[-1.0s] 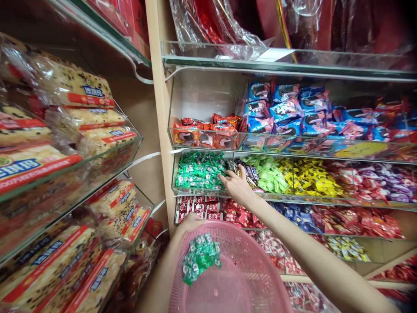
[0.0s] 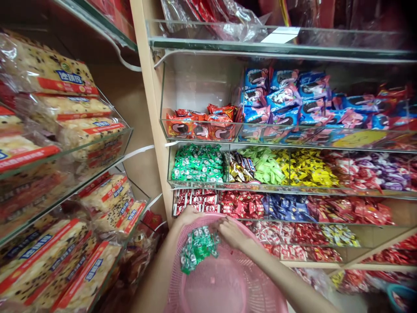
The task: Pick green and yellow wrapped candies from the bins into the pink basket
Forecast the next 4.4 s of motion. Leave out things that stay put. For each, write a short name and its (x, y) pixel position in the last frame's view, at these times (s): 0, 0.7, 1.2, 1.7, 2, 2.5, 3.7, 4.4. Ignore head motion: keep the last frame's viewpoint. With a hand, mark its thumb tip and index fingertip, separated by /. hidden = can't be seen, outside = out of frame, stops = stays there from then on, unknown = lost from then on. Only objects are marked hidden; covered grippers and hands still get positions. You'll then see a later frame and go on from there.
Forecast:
pink plastic basket: (223, 273) (225, 270) (232, 269) (227, 268) (227, 268) (229, 264) (227, 265) (225, 277)
green wrapped candy: (216, 235) (212, 229) (217, 232) (215, 231) (215, 228) (217, 226) hidden hidden
green wrapped candy: hidden hidden hidden hidden hidden hidden (205, 164) (219, 226)
left hand: (207, 215)/(195, 219) (209, 215)/(196, 219) (211, 218)/(209, 224) (210, 215)/(204, 222) (211, 213)/(202, 220) (212, 213)/(200, 218) stops
right hand: (219, 229)/(214, 231) (221, 232)/(214, 232) (226, 235)/(218, 233) (224, 234)/(217, 231) (225, 232)/(217, 230) (221, 227)/(218, 229) (210, 167)/(203, 164) (223, 221)/(221, 225)

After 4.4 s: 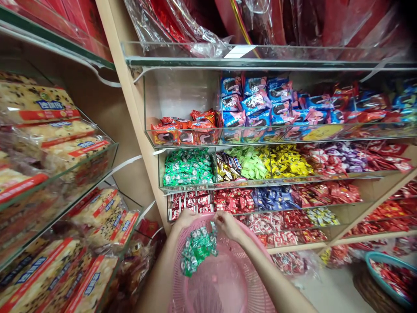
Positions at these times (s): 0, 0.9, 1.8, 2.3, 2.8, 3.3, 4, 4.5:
pink plastic basket: (223, 271) (223, 267) (224, 262) (225, 264) (225, 268) (224, 267) (224, 262) (223, 259)
green wrapped candy: (213, 225) (211, 233) hidden hidden hidden hidden hidden hidden
green wrapped candy: hidden hidden hidden (197, 174) (208, 212) (211, 231) hidden hidden
right hand: (216, 220)/(215, 224) (217, 234)/(209, 233) (204, 179)/(200, 179) (202, 179)/(196, 175) (210, 208)/(207, 210) (217, 228)/(212, 228) (209, 202)/(206, 203) (208, 178)/(208, 180)

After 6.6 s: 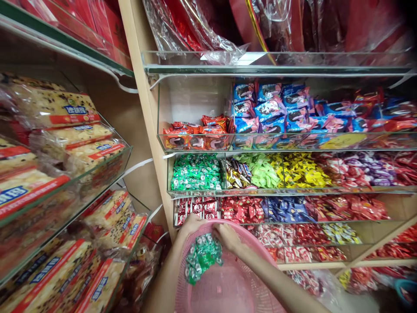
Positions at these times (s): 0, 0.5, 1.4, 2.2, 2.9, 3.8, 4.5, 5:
green wrapped candy: hidden hidden (209, 176) (215, 234) (216, 240) (216, 242) hidden hidden
right hand: (217, 231)/(214, 233) (208, 193)/(205, 194) (209, 176)/(210, 178) (217, 233)/(214, 233) (219, 243)/(217, 242) (217, 240)/(216, 242) (218, 184)/(213, 182) (218, 184)/(214, 180)

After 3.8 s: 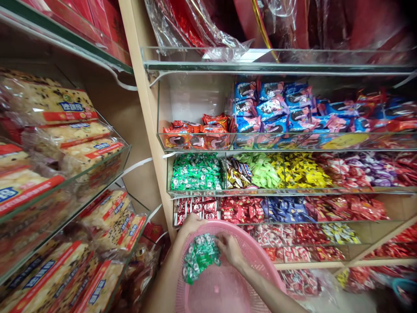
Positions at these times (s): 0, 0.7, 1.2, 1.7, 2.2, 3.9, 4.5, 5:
green wrapped candy: hidden hidden (213, 178) (212, 186) (214, 235) hidden hidden hidden
green wrapped candy: hidden hidden hidden hidden hidden hidden (207, 176) (204, 209)
right hand: (216, 240)/(216, 242) (218, 184)/(213, 182) (218, 184)/(214, 180) (218, 188)/(210, 183) (221, 234)/(213, 234) (205, 193)/(204, 191) (208, 182)/(209, 176) (206, 212)/(204, 203)

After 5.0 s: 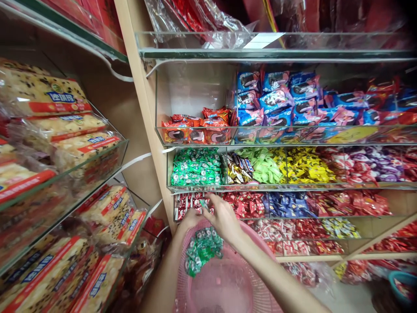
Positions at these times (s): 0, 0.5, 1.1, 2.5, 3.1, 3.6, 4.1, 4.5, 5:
pink plastic basket: (231, 274) (231, 274) (231, 272) (231, 268) (231, 265) (230, 268) (231, 274) (230, 271) (230, 269)
green wrapped candy: (204, 204) (209, 229) (209, 233) hidden hidden hidden hidden hidden hidden
green wrapped candy: hidden hidden hidden hidden (203, 178) (206, 174) (206, 219) (205, 229) (205, 229)
right hand: (206, 207)/(204, 198) (211, 232)/(211, 225) (211, 228)/(212, 233) (202, 198)/(206, 204) (205, 176)/(208, 180) (207, 171)/(208, 175) (209, 214)/(210, 220) (209, 225)/(207, 229) (209, 221)/(207, 222)

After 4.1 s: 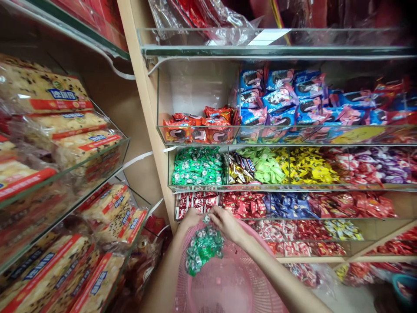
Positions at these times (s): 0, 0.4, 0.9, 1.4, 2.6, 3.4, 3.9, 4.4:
pink plastic basket: (232, 274) (231, 270) (230, 268) (230, 263) (231, 271) (230, 269) (230, 267) (232, 265)
green wrapped candy: (207, 218) (206, 228) (206, 229) hidden hidden hidden hidden hidden
green wrapped candy: hidden hidden hidden hidden (209, 219) (194, 242) (196, 243) hidden
right hand: (210, 213)/(211, 219) (210, 224)/(208, 228) (210, 221)/(208, 221) (198, 183)/(197, 184) (210, 223)/(213, 223) (194, 244)/(197, 239) (191, 248)/(198, 236) (200, 187)/(198, 187)

